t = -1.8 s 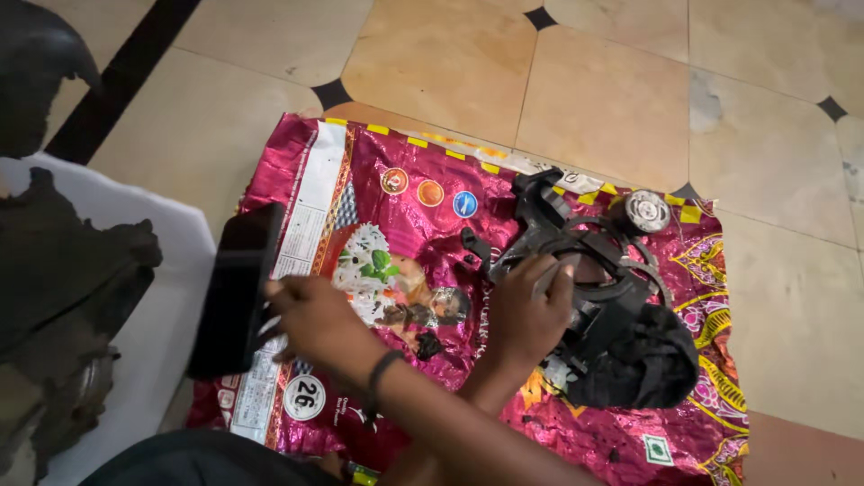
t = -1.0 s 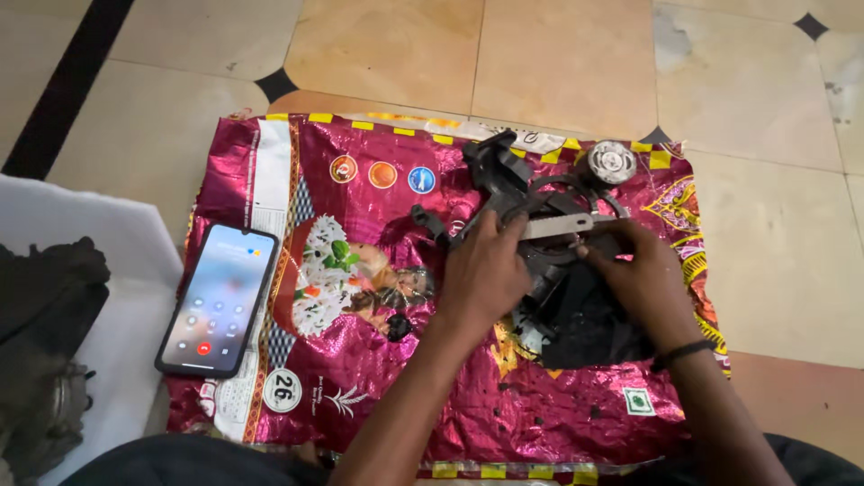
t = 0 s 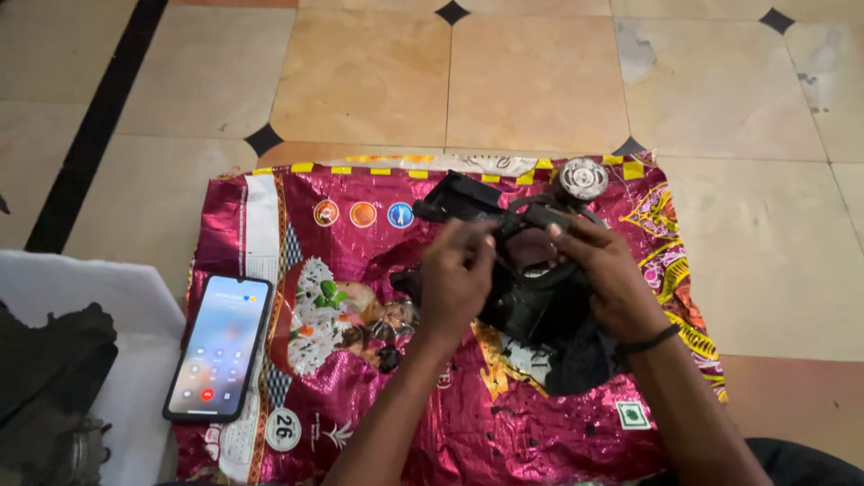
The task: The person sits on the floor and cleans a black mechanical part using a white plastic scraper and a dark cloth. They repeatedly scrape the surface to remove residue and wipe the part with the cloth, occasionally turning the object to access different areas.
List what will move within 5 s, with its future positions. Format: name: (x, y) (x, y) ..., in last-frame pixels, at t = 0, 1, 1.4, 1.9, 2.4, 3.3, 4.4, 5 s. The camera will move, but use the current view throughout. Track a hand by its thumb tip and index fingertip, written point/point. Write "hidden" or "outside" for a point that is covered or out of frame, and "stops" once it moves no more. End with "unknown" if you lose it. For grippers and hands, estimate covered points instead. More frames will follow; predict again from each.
flat white scraper blade: (471, 236) (442, 258) (441, 256) (438, 247) (418, 257) (434, 238) (457, 239) (497, 269)
left hand: (488, 239)/(493, 225) (470, 243)/(468, 241) (463, 241)/(458, 235) (460, 235)/(453, 227) (441, 240)/(435, 237) (458, 225)/(459, 223) (462, 232)/(461, 223) (535, 272)/(533, 267)
right hand: (551, 233)/(541, 215) (550, 231)/(543, 215) (543, 231)/(537, 213) (543, 232)/(537, 218) (542, 235)/(537, 222) (542, 229)/(538, 215) (547, 228)/(543, 218) (571, 214)/(554, 214)

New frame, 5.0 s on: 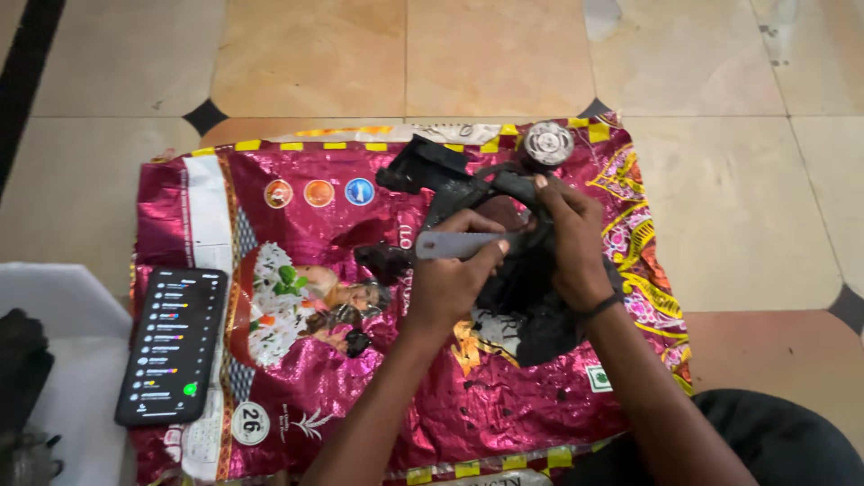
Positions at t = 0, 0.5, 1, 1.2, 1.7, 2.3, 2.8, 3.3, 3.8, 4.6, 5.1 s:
black smartphone: (171, 347) (171, 347) (169, 331) (169, 333) (176, 324) (212, 333) stops
black mechanical bracket with round opening: (479, 220) (469, 213) (452, 213) (453, 213) (451, 211) (447, 200) (453, 202) (463, 211) (458, 215) (458, 201) (458, 206)
flat white scraper blade: (463, 244) (486, 265) (515, 231) (514, 232) (512, 233) (527, 233) (529, 223) (525, 232) (510, 298) (497, 260) (501, 263)
left hand: (502, 245)/(500, 240) (478, 304)/(456, 233) (203, 346)/(109, 289) (207, 332)/(118, 286) (219, 311)/(128, 270) (517, 221)/(501, 209) (543, 223)/(528, 195) (542, 247)/(521, 217) (519, 279)/(513, 283) (517, 258)/(516, 244) (514, 256)/(514, 246)
right hand: (539, 182)/(522, 183) (542, 183)/(544, 178) (519, 226)/(548, 203) (520, 209)/(539, 195) (514, 204)/(531, 195) (537, 190)/(532, 204) (558, 165)/(534, 190) (529, 170)/(510, 187) (517, 188)/(515, 190) stops

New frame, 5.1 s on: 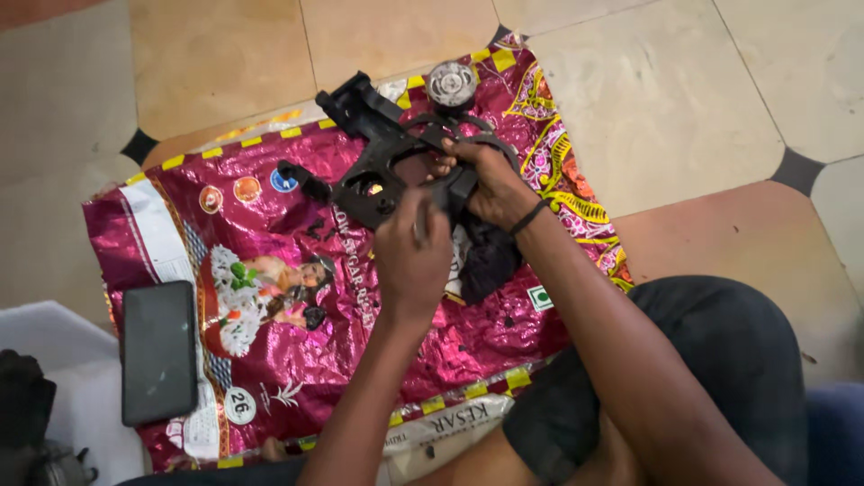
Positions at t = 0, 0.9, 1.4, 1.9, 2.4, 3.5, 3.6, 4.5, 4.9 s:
black mechanical bracket with round opening: (389, 173) (392, 185) (392, 171) (400, 175) (404, 176) (407, 172) (405, 178) (398, 177) (398, 181)
flat white scraper blade: (421, 220) (346, 228) (357, 222) (361, 216) (374, 227) (351, 210) (366, 218) (349, 207) (355, 213)
left hand: (431, 210)/(431, 201) (354, 221)/(358, 211) (367, 204)/(371, 203) (372, 197)/(375, 194) (381, 207)/(386, 201) (364, 198)/(364, 182) (374, 200)/(373, 183) (356, 197)/(351, 182) (378, 202)/(377, 191)
right hand: (443, 138)/(446, 148) (432, 144)/(435, 154) (430, 133)/(434, 151) (438, 135)/(444, 153) (439, 123)/(449, 151) (448, 114)/(447, 137) (447, 112)/(449, 138) (443, 110)/(444, 131) (445, 112)/(433, 126)

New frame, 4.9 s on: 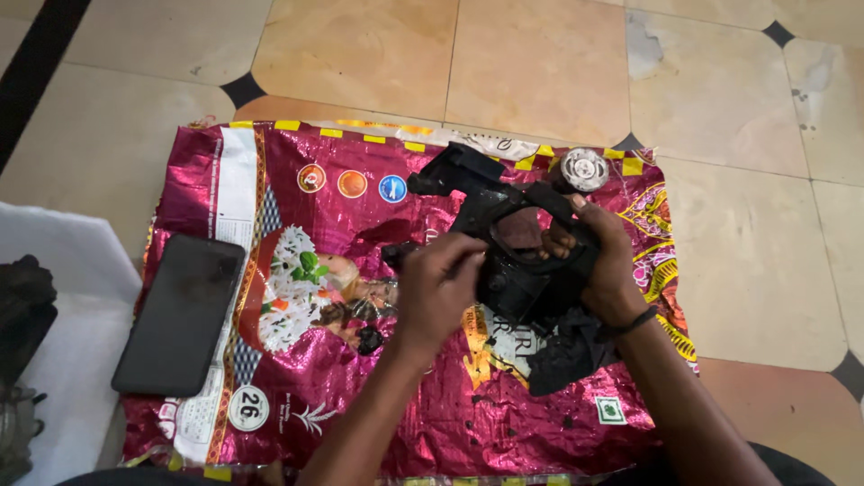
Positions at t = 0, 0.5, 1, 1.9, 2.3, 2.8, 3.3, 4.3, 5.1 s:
black mechanical bracket with round opening: (502, 246) (503, 245) (507, 243) (501, 243) (500, 241) (505, 239) (504, 242) (504, 246) (509, 299)
flat white scraper blade: (459, 263) (469, 265) (441, 250) (426, 245) (435, 257) (419, 244) (450, 240) (414, 239) (437, 269)
left hand: (488, 262)/(491, 251) (497, 269)/(497, 260) (453, 238)/(451, 232) (443, 247)/(447, 239) (449, 245)/(454, 236) (444, 235)/(442, 229) (466, 224)/(465, 209) (437, 218)/(440, 210) (433, 226)/(432, 211)
right hand: (583, 204)/(560, 210) (584, 199)/(569, 217) (585, 202)/(567, 215) (579, 202)/(550, 213) (578, 208)/(546, 203) (577, 212)/(544, 204) (571, 210)/(558, 225) (573, 213)/(564, 228) (549, 226)/(549, 242)

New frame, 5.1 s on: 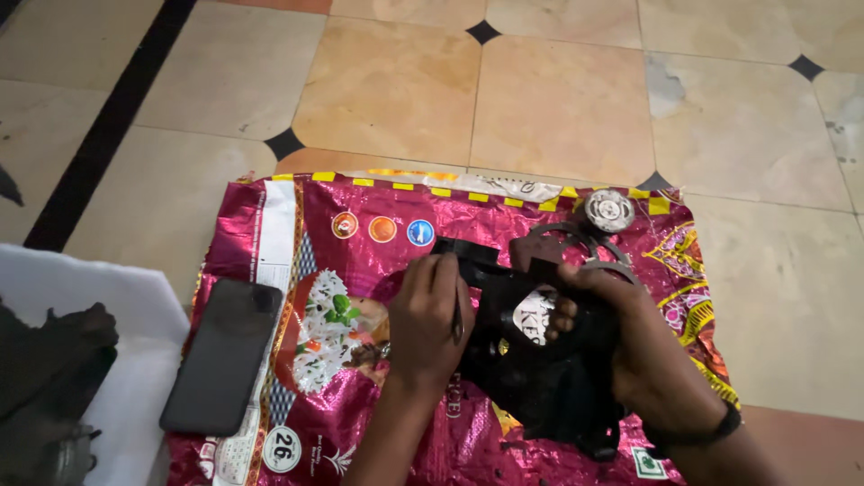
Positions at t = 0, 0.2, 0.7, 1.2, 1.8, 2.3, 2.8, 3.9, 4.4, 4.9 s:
black mechanical bracket with round opening: (529, 344) (527, 347) (535, 345) (538, 345) (634, 345) (550, 314) (517, 322) (491, 332) (482, 336) (498, 338)
flat white scraper blade: (458, 313) (456, 293) (483, 318) (431, 270) (428, 273) (409, 282) (410, 293) (388, 301) (393, 298) (397, 297)
left hand: (453, 271)/(452, 256) (463, 270)/(462, 261) (474, 283)/(468, 266) (453, 257)/(453, 259) (449, 256)/(448, 254) (434, 278)/(426, 270) (436, 300)/(435, 287) (409, 294)/(405, 291) (405, 296)/(405, 293) (414, 297)/(412, 294)
right hand: (568, 271)/(569, 287) (559, 300)/(563, 302) (564, 295)/(558, 294) (569, 281)/(563, 287) (612, 262)/(595, 265) (536, 312)/(524, 235) (501, 306)/(484, 267) (485, 325)/(473, 292) (482, 321)/(471, 294) (484, 327)/(479, 289)

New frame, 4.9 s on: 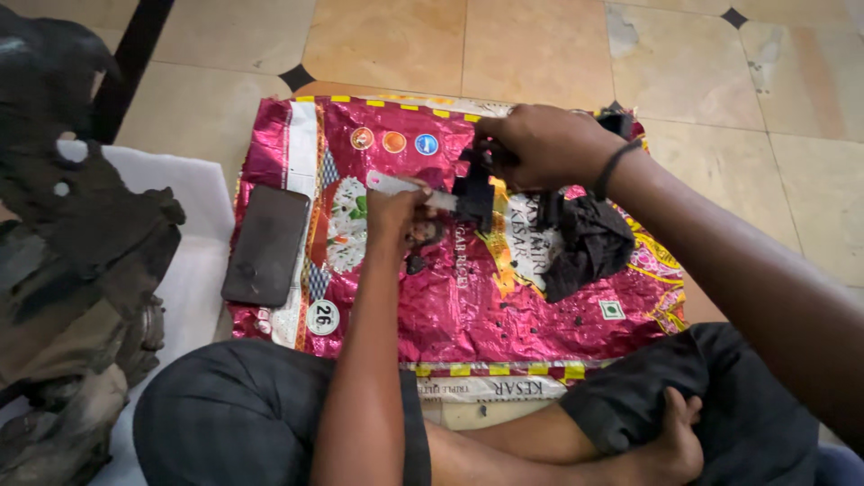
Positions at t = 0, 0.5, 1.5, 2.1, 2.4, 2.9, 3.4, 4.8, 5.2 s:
black mechanical bracket with round opening: (506, 182) (513, 175) (520, 171) (519, 168) (522, 168) (522, 169) (520, 162) (536, 189) (536, 186)
flat white scraper blade: (412, 192) (416, 189) (408, 185) (430, 179) (423, 186) (428, 191) (467, 197) (433, 181) (432, 174)
left hand: (426, 191)/(424, 189) (433, 193)/(431, 187) (426, 191)/(425, 186) (445, 186)/(444, 179) (439, 188)/(436, 183) (444, 188)/(442, 184) (474, 207)/(470, 200) (445, 185)/(441, 185) (440, 176)/(433, 183)
right hand: (496, 172)/(491, 147) (524, 179)/(495, 151) (511, 163)/(489, 130) (502, 144)/(499, 120) (505, 148)/(499, 126) (512, 139)/(498, 116) (508, 129)/(494, 108) (544, 137)/(542, 111) (547, 140)/(547, 113)

